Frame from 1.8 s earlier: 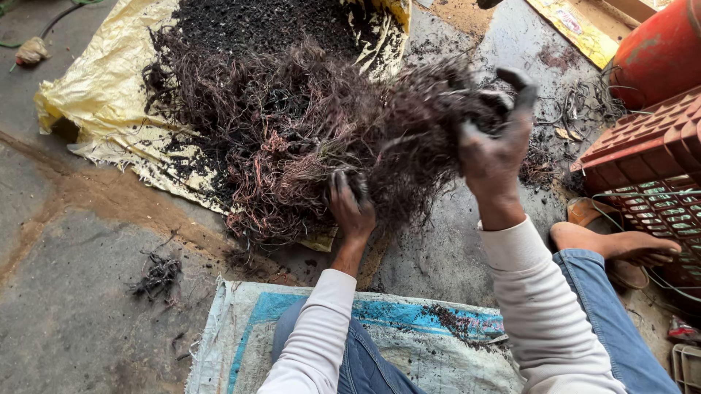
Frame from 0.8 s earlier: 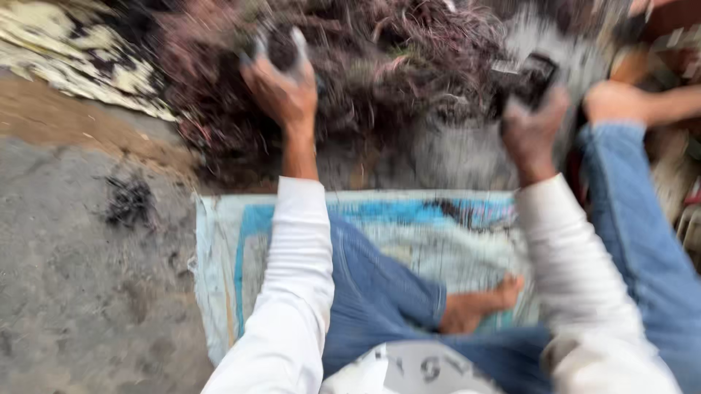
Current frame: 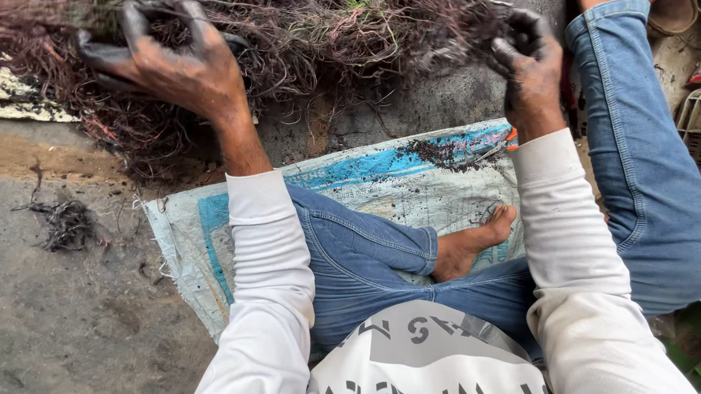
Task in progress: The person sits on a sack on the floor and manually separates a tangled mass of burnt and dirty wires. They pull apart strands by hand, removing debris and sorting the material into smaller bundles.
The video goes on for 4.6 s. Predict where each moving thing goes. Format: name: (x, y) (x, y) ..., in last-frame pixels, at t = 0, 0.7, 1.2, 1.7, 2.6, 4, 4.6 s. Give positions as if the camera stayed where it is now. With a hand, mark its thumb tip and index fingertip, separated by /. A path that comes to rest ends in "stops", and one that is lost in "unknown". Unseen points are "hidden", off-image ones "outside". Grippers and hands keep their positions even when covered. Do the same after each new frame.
large tangled mass of burnt wires: (274, 46) (254, 38) (278, 44) (282, 17) (238, 8) (238, 42) (227, 44)
left hand: (181, 8)/(127, 1) (220, 22)/(135, 32) (132, 44)/(117, 39) (76, 60)/(69, 61) (308, 33)/(302, 12) outside/(254, 28) (430, 95)/(418, 32)
right hand: (501, 42)/(512, 15) (451, 14)/outside outside (532, 15)/outside outside (546, 74)/(532, 59) (497, 93)/(504, 74)

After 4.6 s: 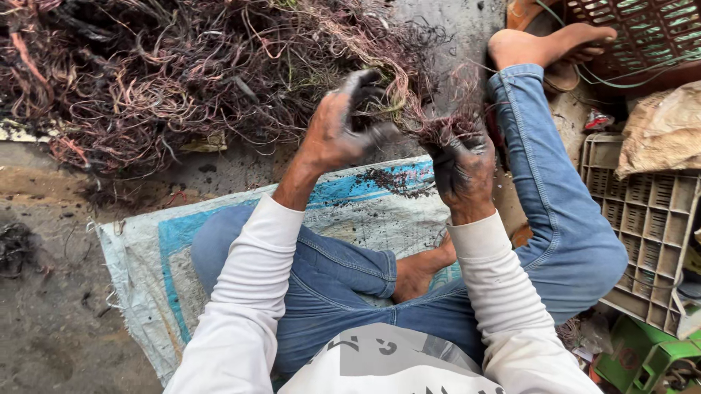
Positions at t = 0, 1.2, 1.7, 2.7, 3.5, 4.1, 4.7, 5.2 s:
large tangled mass of burnt wires: (208, 77) (205, 75) (203, 85) (205, 63) (277, 55) (253, 82) stops
small bundle of copper wire strands: hidden hidden hidden (559, 112) (554, 152) (528, 146) (474, 131) (419, 136)
left hand: (391, 127)/(378, 77) (376, 108)/(380, 97) (396, 142)/(405, 124) (335, 76)/(303, 32) (243, 59)/outside (359, 124)/(359, 96) (416, 181)/(438, 145) (407, 142)/(409, 113)
right hand: (444, 128)/(448, 112) (463, 122)/(456, 100) (407, 97)/(384, 64) (613, 58)/(593, 55) (613, 133)/(601, 133) (598, 147)/(567, 113) (461, 182)/(501, 122) (455, 159)/(459, 170)

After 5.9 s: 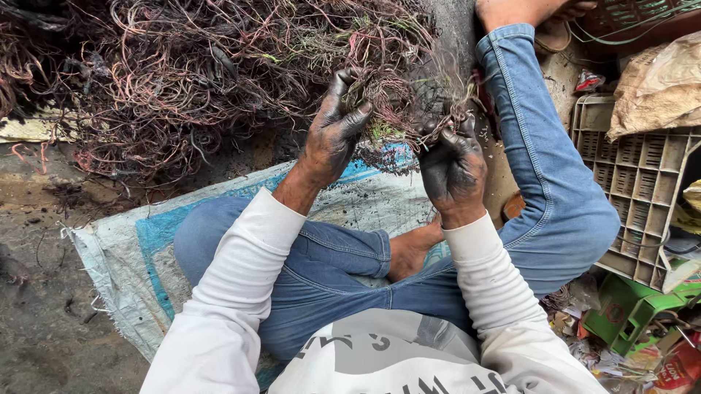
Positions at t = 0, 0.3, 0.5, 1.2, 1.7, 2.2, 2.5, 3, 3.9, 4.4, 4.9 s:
small bundle of copper wire strands: (389, 101) (377, 91) (367, 81) (370, 74) (363, 87) (359, 76) (343, 74) (342, 80) (374, 81) (368, 101) (375, 103)
small clump of black burnt debris: hidden hidden hidden hidden (468, 82) (487, 84) (557, 69) (573, 53) hidden hidden hidden
left hand: (365, 108)/(362, 70) (353, 105)/(342, 59) (350, 101)/(336, 57) (357, 111)/(364, 94) (358, 119)/(333, 78) (353, 101)/(329, 51) (339, 89)/(326, 65) (343, 97)/(331, 68) (376, 112)/(358, 62) (342, 87)/(360, 77) (346, 91)/(358, 83)
right hand: (446, 133)/(456, 107) (439, 140)/(442, 116) (444, 152)/(441, 120) (414, 106)/(412, 54) (488, 61)/(498, 58) (513, 60)/(518, 55) (585, 53)/(586, 54) (575, 71)/(603, 59) (381, 154)/(366, 142) (386, 180)/(361, 165) (398, 187)/(387, 179)

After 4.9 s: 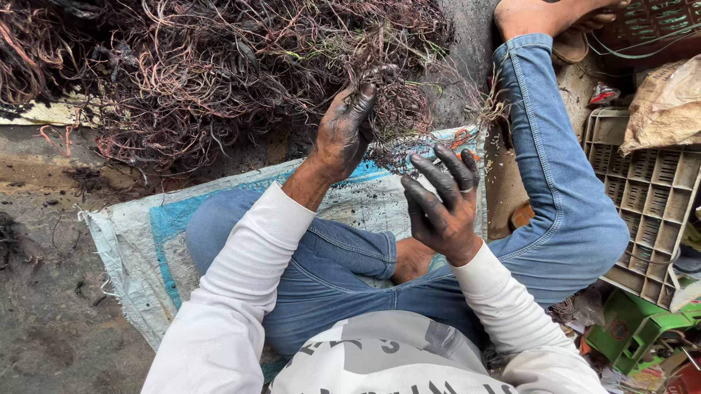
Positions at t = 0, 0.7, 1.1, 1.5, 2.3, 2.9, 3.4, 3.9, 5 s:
large tangled mass of burnt wires: (219, 66) (219, 66) (219, 66) (219, 66) (219, 66) (219, 66) (219, 66) (217, 96) (227, 90)
small bundle of copper wire strands: (394, 104) (399, 100) (396, 100) (396, 103) (406, 104) (420, 129) (423, 150) (427, 124) (434, 128)
left hand: (366, 90)/(377, 83) (378, 111)/(388, 80) (375, 105)/(376, 71) (379, 108)/(380, 71) (384, 116)/(376, 63) (399, 159)/(409, 105) (414, 172)/(428, 139) (412, 150)/(409, 92) (415, 147)/(440, 121)
right hand: (412, 189)/(403, 181) (421, 134)/(431, 128) (455, 131)/(461, 126) (427, 136)/(437, 123) (502, 121)/(504, 91) (426, 180)/(419, 155) (438, 127)/(440, 89) outside (479, 151)/(470, 134)

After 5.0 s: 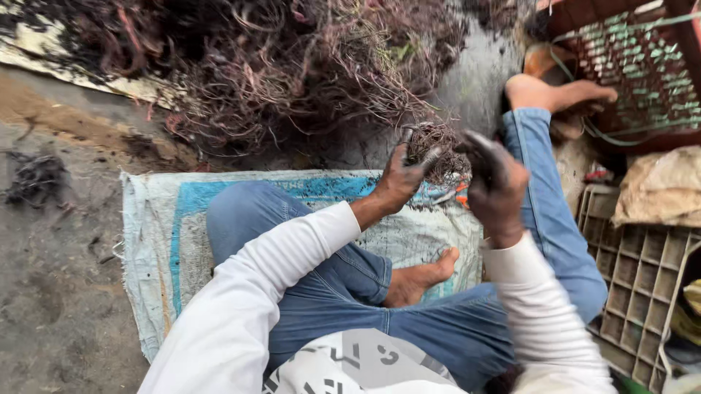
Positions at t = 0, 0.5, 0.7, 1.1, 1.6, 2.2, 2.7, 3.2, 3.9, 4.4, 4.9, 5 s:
large tangled mass of burnt wires: (285, 60) (285, 60) (285, 60) (285, 60) (295, 58) (296, 52) (306, 80) stops
small bundle of copper wire strands: (438, 151) (435, 163) (429, 154) (426, 144) (442, 145) (461, 181) (440, 176) (421, 167) (428, 155) (434, 159) (440, 155) (443, 154)
clump of charred black wire: hidden hidden hidden hidden hidden (587, 62) (529, 131) (525, 147) (487, 164) (517, 168) (570, 173) (577, 168)
left hand: (420, 167)/(444, 146) (426, 174)/(421, 140) (427, 165)/(429, 146) (427, 156)/(427, 134) (437, 152)/(430, 136) (455, 194)/(468, 163) (440, 176)/(441, 157) (421, 159)/(410, 146) (430, 159)/(419, 136) (434, 154)/(421, 132) (432, 141)/(431, 130) (432, 139)/(433, 129)
right hand: (473, 154)/(467, 134) (438, 194)/(451, 169) (430, 135)/(433, 102) (376, 10)/outside outside (584, 50)/(588, 45) (564, 138)/(569, 125) (555, 151)/(555, 134) (488, 185)/(487, 168) (537, 173)/(540, 170) (583, 164)/(596, 158) (583, 157)/(597, 151)

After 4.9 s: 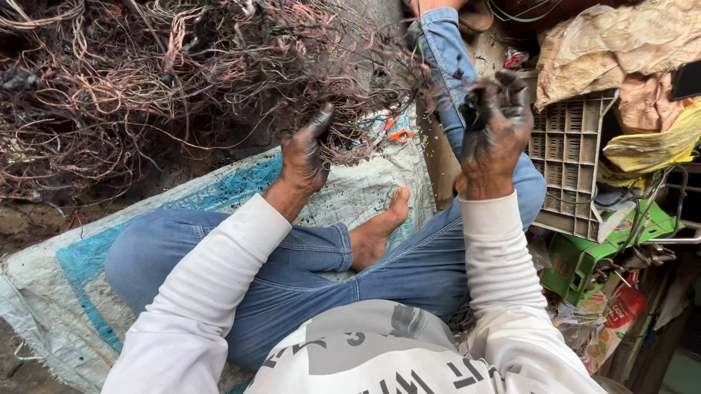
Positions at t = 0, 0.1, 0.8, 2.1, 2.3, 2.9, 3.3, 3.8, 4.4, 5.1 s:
small bundle of copper wire strands: (345, 120) (347, 119) (337, 121) (339, 122) (338, 127) (334, 122) (338, 124) (332, 118) (333, 121) (330, 117)
left hand: (329, 109)/(325, 93) (328, 108)/(327, 92) (327, 109)/(330, 103) (347, 131)/(328, 107) (343, 130)/(325, 107) (340, 149)/(348, 139) (341, 135)/(334, 120) (334, 126)/(328, 113) (315, 144)/(342, 121) (311, 147)/(342, 123)
right hand: (489, 87)/(500, 76) (488, 78)/(500, 67) (387, 105)/(393, 82) (382, 205)/(359, 198) (417, 141)/(407, 125) (364, 167)/(353, 154) (386, 147)/(398, 127) (440, 123)/(439, 108) (401, 112)/(405, 101) (412, 93)/(415, 91)

